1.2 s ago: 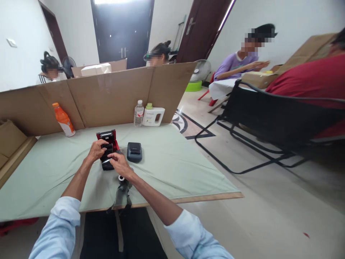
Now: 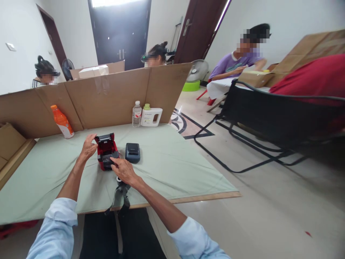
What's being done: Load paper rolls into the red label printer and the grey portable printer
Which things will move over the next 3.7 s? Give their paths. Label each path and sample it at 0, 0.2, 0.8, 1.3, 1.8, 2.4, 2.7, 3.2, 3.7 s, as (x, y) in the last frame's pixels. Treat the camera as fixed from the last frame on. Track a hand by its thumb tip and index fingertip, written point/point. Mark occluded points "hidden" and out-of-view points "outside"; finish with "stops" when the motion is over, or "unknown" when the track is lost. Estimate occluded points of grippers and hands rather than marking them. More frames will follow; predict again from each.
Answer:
red label printer: (107, 153) (108, 155) (108, 154) (108, 153) (107, 154) (109, 153) (108, 154) (79, 159) (75, 160)
left hand: (96, 144)/(99, 135) (99, 152)/(102, 144) (102, 164)/(105, 152) (102, 164)/(105, 153) (102, 165)/(102, 151) (104, 165)/(103, 152) (104, 166)/(102, 151) (76, 171)/(74, 158) (73, 173)/(68, 160)
right hand: (112, 165)/(108, 159) (112, 166)/(109, 159) (113, 166)/(109, 159) (113, 166)/(109, 159) (117, 159)/(114, 153) (116, 158)/(115, 153) (114, 158)/(113, 154) (86, 164)/(88, 164) (80, 167)/(83, 166)

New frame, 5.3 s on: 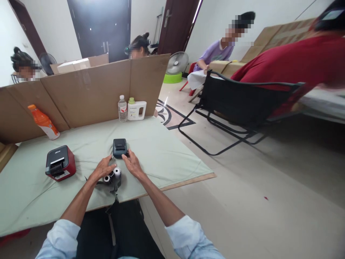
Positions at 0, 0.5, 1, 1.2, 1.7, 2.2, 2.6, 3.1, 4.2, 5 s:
grey portable printer: (120, 148) (121, 150) (98, 155) (96, 158) (97, 157) (97, 158) (97, 157) (96, 157) (97, 156) (98, 155)
left hand: (114, 164)/(113, 156) (116, 160)/(119, 154) (94, 167)/(97, 156) (92, 168)/(93, 157) (95, 167)/(93, 158) (92, 166)/(92, 159) (91, 163)/(94, 157) (94, 165)/(95, 157) (93, 155)/(91, 156) (92, 156)/(91, 155)

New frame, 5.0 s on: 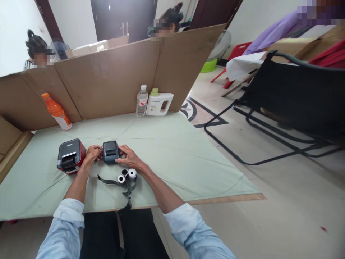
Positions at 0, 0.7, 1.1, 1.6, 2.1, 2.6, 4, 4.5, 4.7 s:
small white roll with grey tail: hidden hidden hidden (110, 147) (110, 148) (109, 146) (137, 170) stops
left hand: (103, 151)/(102, 150) (103, 150)/(103, 149) (107, 150)/(107, 142) (102, 134)/(104, 140) (105, 154)/(109, 149) (107, 148)/(109, 146) (131, 169)/(139, 164) (115, 183)/(117, 183) (111, 185)/(114, 179)
right hand: (115, 161)/(114, 146) (116, 161)/(114, 146) (115, 161)/(114, 146) (115, 158)/(114, 147) (114, 153)/(111, 145) (110, 144)/(109, 146) (143, 183)/(140, 184) (144, 189)/(143, 181) (146, 189)/(146, 181)

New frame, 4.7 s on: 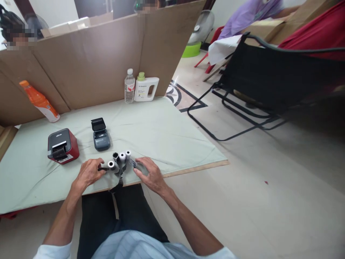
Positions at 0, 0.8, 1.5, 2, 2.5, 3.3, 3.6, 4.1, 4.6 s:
small black paper roll: (116, 157) (113, 155) (101, 141) (100, 135) (100, 137) (100, 138) (100, 140) hidden hidden
left hand: (104, 170)/(105, 164) (108, 156)/(113, 151) (98, 142)/(100, 135) (94, 137)/(97, 131) (94, 138)/(98, 131) (93, 130)/(92, 119) (93, 136)/(97, 129) (97, 152)/(98, 137) (98, 152)/(98, 138)
right hand: (135, 168)/(134, 162) (134, 161)/(134, 154) (106, 145)/(103, 140) (101, 141)/(99, 139) (102, 142)/(99, 140) (106, 150)/(102, 147) (106, 151)/(102, 148) (107, 151)/(102, 145) (108, 147)/(105, 136)

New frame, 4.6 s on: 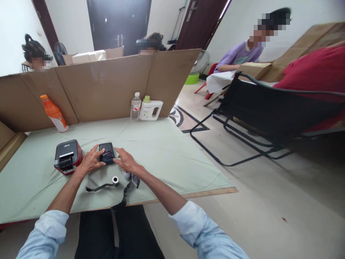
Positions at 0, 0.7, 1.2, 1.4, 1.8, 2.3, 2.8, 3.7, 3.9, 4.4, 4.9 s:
red label printer: (68, 157) (68, 157) (68, 157) (68, 157) (68, 157) (68, 157) (69, 160) (103, 155) stops
grey portable printer: (106, 153) (120, 146) (134, 148) (137, 149) stops
left hand: (103, 164)/(105, 150) (115, 157)/(117, 142) (131, 160)/(132, 143) (134, 160)/(134, 144) (135, 161)/(135, 145) (95, 149)/(96, 138) (64, 160)/(63, 154) (99, 160)/(98, 147) (95, 159)/(96, 149) (95, 156)/(97, 149) (96, 153)/(97, 147)
right hand: (114, 160)/(112, 149) (124, 151)/(122, 142) (138, 151)/(137, 144) (140, 152)/(140, 145) (140, 152)/(142, 146) (143, 156)/(145, 149) (80, 161)/(82, 152) (111, 161)/(107, 153) (112, 162)/(107, 152) (109, 165)/(104, 154) (109, 165)/(103, 157)

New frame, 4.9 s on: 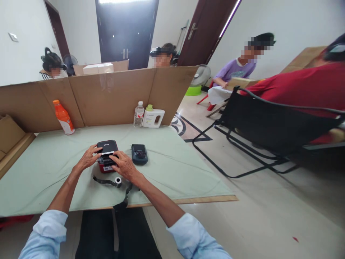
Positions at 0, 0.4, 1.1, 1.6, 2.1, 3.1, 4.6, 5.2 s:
wide black paper roll: hidden hidden hidden hidden (107, 163) (107, 154) (76, 171) (96, 167)
left hand: (101, 154)/(102, 149) (100, 159)/(102, 153) (100, 160)/(100, 150) (100, 165)/(101, 160) (101, 165)/(101, 160) (100, 158)/(106, 151) (70, 175)/(75, 170) (90, 170)/(96, 168)
right hand: (113, 166)/(108, 158) (112, 169)/(108, 158) (114, 167)/(109, 158) (116, 165)/(109, 159) (116, 165)/(109, 160) (112, 151)/(107, 151) (122, 167)/(116, 165) (144, 168)/(139, 166)

